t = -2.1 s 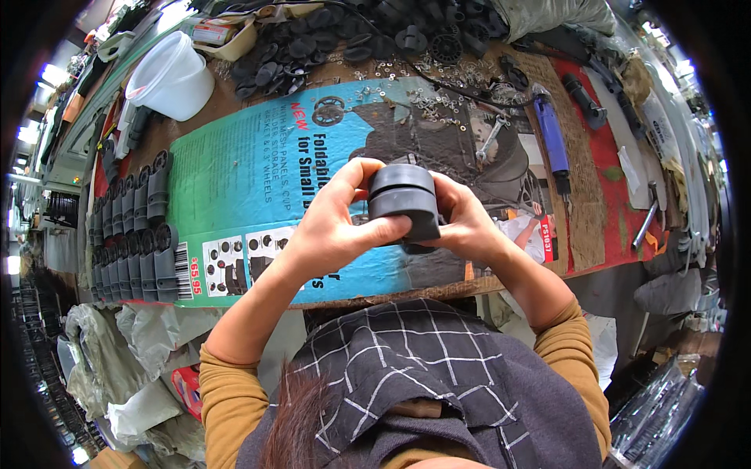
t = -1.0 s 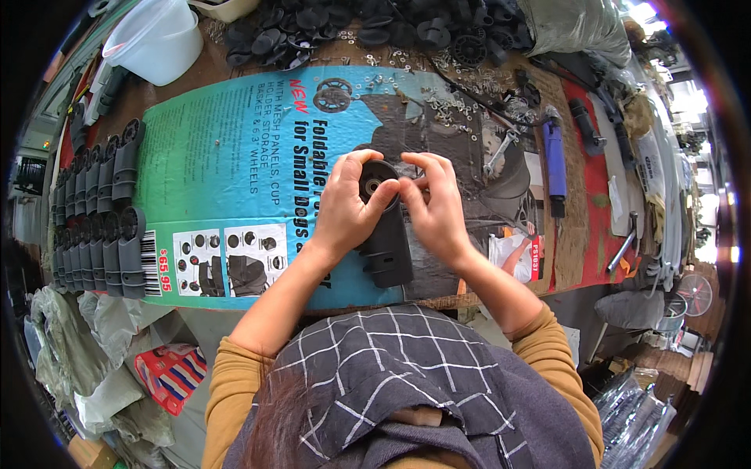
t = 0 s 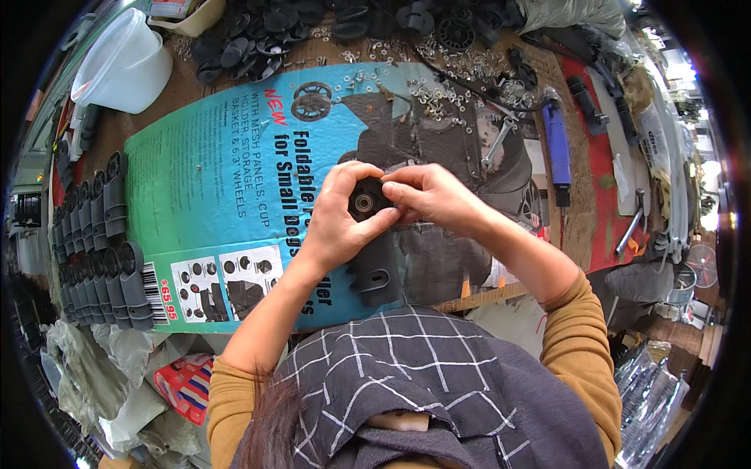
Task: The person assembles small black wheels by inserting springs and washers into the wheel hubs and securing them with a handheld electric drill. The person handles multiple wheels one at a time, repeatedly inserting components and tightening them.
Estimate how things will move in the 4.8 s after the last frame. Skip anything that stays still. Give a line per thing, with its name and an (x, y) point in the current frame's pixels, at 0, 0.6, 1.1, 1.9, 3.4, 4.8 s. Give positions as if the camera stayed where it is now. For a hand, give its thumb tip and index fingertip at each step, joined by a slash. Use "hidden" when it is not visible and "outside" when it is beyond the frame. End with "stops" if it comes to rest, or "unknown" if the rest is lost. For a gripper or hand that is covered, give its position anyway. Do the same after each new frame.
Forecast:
black plastic wheel hub with tube socket: (373, 240) (380, 230) (388, 230) (387, 230) (391, 229) (398, 232)
purple corded electric drill: (556, 147) (556, 147) (556, 147) (556, 147) (556, 164) (494, 203)
left hand: (393, 215)/(378, 175) (403, 204)/(384, 165) (409, 198)/(386, 159) (396, 193)/(386, 184) (405, 196)/(398, 188) (397, 191)/(392, 160)
right hand: (384, 189)/(378, 195) (408, 108)/(415, 106) (392, 178)/(394, 175) (388, 183)/(391, 186) (552, 167)/(541, 99) (428, 254)/(422, 136)

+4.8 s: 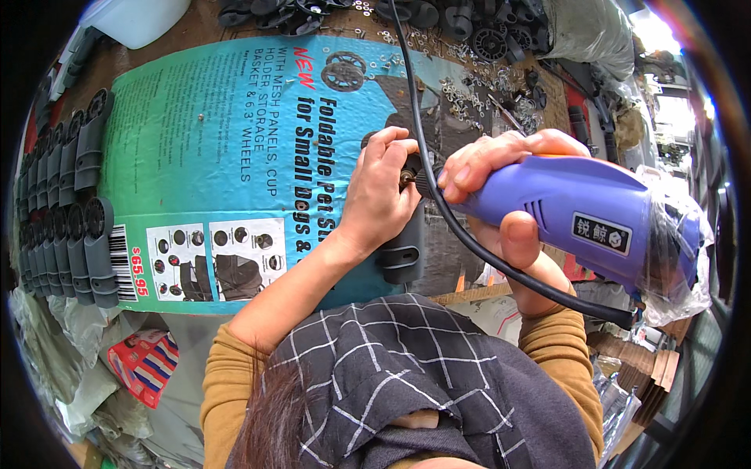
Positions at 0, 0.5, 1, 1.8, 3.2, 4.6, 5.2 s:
black plastic wheel hub with tube socket: (401, 220) (398, 212) (495, 179) (613, 121) hidden hidden hidden
black plastic wheel hub with tube socket: (101, 250) (101, 250) (101, 250) (125, 249) (245, 191) (401, 203) (401, 203)
purple corded electric drill: (569, 213) (593, 159) (551, 186) stops
round black plastic hub cover: hidden hidden hidden hidden hidden (452, 17) (409, 128)
small black cap with bolt: hidden hidden hidden hidden hidden (324, 44) (393, 120)
metal coil spring: hidden hidden hidden hidden (463, 135) (410, 161) (410, 161)
left hand: (412, 180)/(415, 149) (413, 164)/(413, 143) (524, 166)/(517, 128) (117, 196)/(92, 160) (264, 203)/(281, 166) (328, 55)/(320, 30) (393, 101)/(408, 89)
right hand: (528, 248)/(501, 139) (572, 145)/(578, 147) (505, 179)/(493, 176) (500, 66)/(506, 69) (458, 134)/(460, 122) (451, 15)/(465, 17) (469, 119)/(470, 91)

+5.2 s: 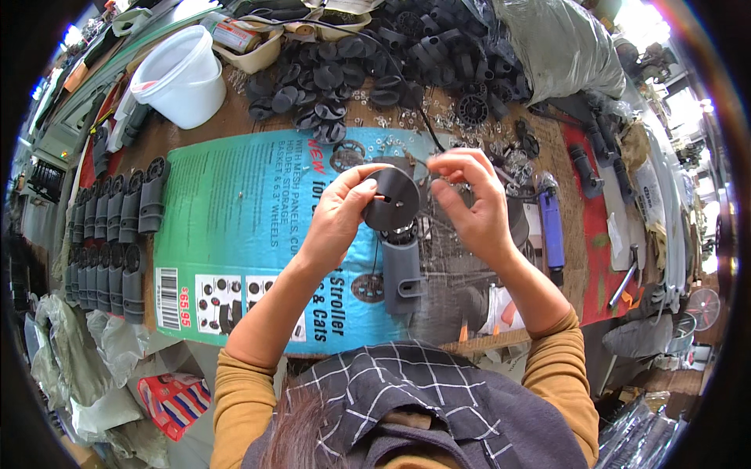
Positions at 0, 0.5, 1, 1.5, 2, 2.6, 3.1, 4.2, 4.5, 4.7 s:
black plastic wheel hub with tube socket: (401, 265) (400, 256) (402, 266) (403, 267) (407, 270) (411, 278) (395, 272) (396, 280) stops
round black plastic hub cover: (391, 199) (456, 223) (398, 221) (395, 220) (419, 228) (412, 261) hidden hidden hidden hidden
left hand: (373, 180)/(389, 167) (402, 259)/(380, 199) (390, 237)/(380, 203) (403, 235)/(385, 222) (420, 214)/(404, 202) (429, 286)/(398, 248) (406, 240)/(386, 213) (411, 259)/(390, 219) stops
right hand: (433, 184)/(432, 160) (456, 238)/(468, 220) (412, 235)/(400, 209) (405, 237)/(401, 213) (425, 251)/(430, 208) (412, 297)/(421, 266) (407, 262)/(402, 247) (381, 160)/(389, 158) (399, 251)/(399, 247) (398, 249)/(395, 243)

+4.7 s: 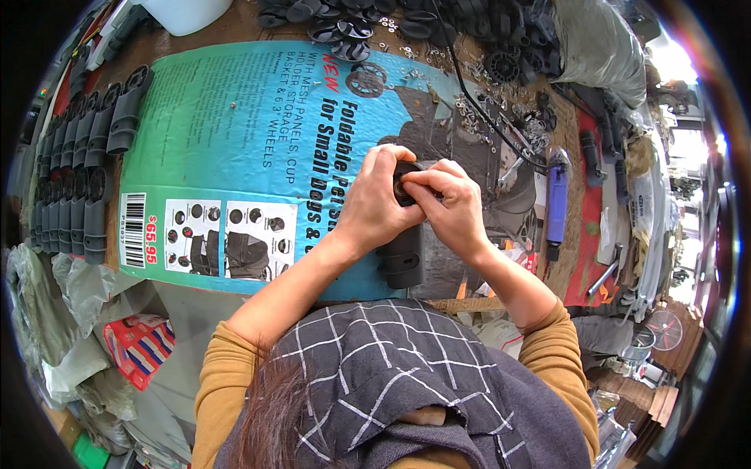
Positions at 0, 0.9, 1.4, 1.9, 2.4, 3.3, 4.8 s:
purple corded electric drill: (556, 203) (556, 203) (556, 203) (557, 190) (572, 195) (583, 210) (542, 203)
left hand: (424, 202)/(406, 156) (430, 202)/(409, 157) (422, 192)/(402, 160) (420, 189)/(409, 183) (422, 192)/(416, 183) (425, 197)/(417, 187) (412, 189)/(415, 158)
right hand: (410, 188)/(407, 182) (346, 87)/(360, 85) (405, 146)/(410, 144) (545, 193)/(571, 189) (528, 187)/(556, 169) (582, 203)/(579, 148) (497, 216)/(501, 120)

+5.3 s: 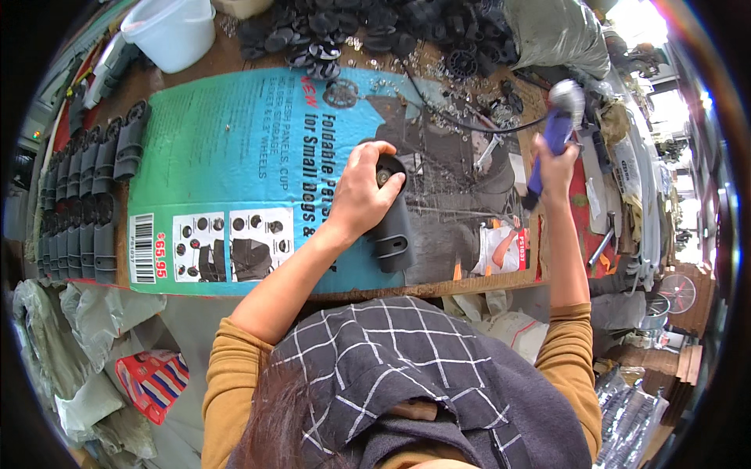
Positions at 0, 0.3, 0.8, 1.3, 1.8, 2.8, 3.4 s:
black plastic wheel hub with tube socket: (390, 216) (418, 205) (593, 135) (576, 113) hidden hidden hidden
black plastic wheel hub with tube socket: (130, 141) (130, 141) (130, 141) (163, 124) (386, 199) (405, 205) (412, 211)
purple corded electric drill: (554, 138) (537, 160) (542, 152) stops
round black plastic hub cover: (462, 62) (462, 62) (462, 62) (462, 62) (462, 62) (456, 62) (429, 172)
metal coil spring: hidden hidden hidden hidden (433, 141) (406, 176) hidden
left hand: (398, 177)/(388, 152) (405, 157)/(402, 142) (231, 106)/(218, 91) (173, 129)/(148, 112) (400, 206)/(371, 147) (411, 195)/(377, 151) (425, 155)/(424, 142)
right hand: (535, 134)/(553, 143) (511, 171)/(531, 157) (587, 131)/(588, 142) (474, 81)/(479, 85) (443, 144)/(443, 125) (442, 70)/(464, 50) (442, 194)/(439, 155)

